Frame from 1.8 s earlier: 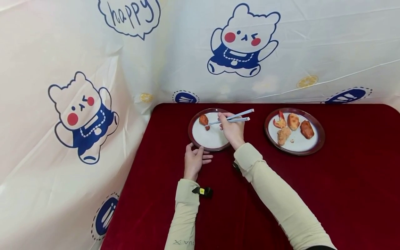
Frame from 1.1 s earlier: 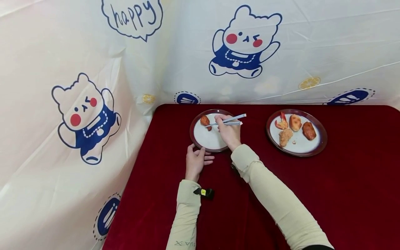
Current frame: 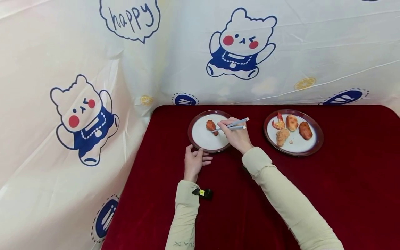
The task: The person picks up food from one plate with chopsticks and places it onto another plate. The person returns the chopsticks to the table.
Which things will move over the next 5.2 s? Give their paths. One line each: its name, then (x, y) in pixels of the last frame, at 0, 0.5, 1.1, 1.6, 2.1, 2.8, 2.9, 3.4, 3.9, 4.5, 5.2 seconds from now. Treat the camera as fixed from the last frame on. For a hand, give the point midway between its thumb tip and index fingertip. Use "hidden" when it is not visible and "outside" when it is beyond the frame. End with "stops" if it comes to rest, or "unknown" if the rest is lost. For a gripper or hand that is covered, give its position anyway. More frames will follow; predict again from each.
pair of light blue chopsticks: (229, 127) (248, 132) (251, 134) (255, 135) (255, 135) (257, 136) (258, 136) (264, 136) (277, 133) (298, 133) (332, 137)
brown fried chicken drumstick: (211, 126) (225, 131) (224, 132) (224, 132) (225, 131) (226, 129) (226, 129) (230, 128) (238, 122) (254, 116) (281, 113)
right hand: (212, 123) (230, 130) (234, 130) (236, 129) (237, 130) (239, 130) (239, 129) (244, 129) (257, 125) (277, 121) (309, 121)

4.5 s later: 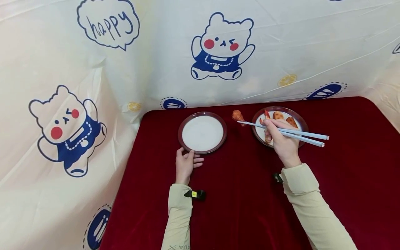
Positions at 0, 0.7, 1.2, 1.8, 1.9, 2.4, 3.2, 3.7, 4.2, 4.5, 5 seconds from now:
pair of light blue chopsticks: (279, 131) (310, 134) (334, 139) (339, 145) (338, 147) (334, 148) (326, 147) stops
brown fried chicken drumstick: (238, 117) (263, 113) (283, 114) (291, 121) (290, 123) (289, 128) (286, 133) stops
right hand: (260, 120) (289, 119) (313, 122) (320, 130) (319, 131) (314, 135) (305, 136) stops

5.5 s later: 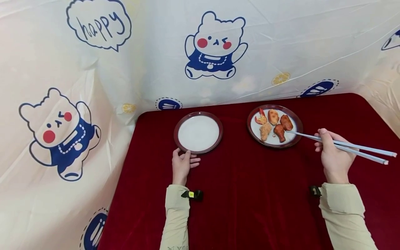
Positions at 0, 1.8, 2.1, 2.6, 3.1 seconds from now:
pair of light blue chopsticks: (334, 144) (255, 175) (250, 179) (247, 186) (244, 187)
right hand: (316, 129) (234, 171) (236, 175) (237, 182) (236, 182)

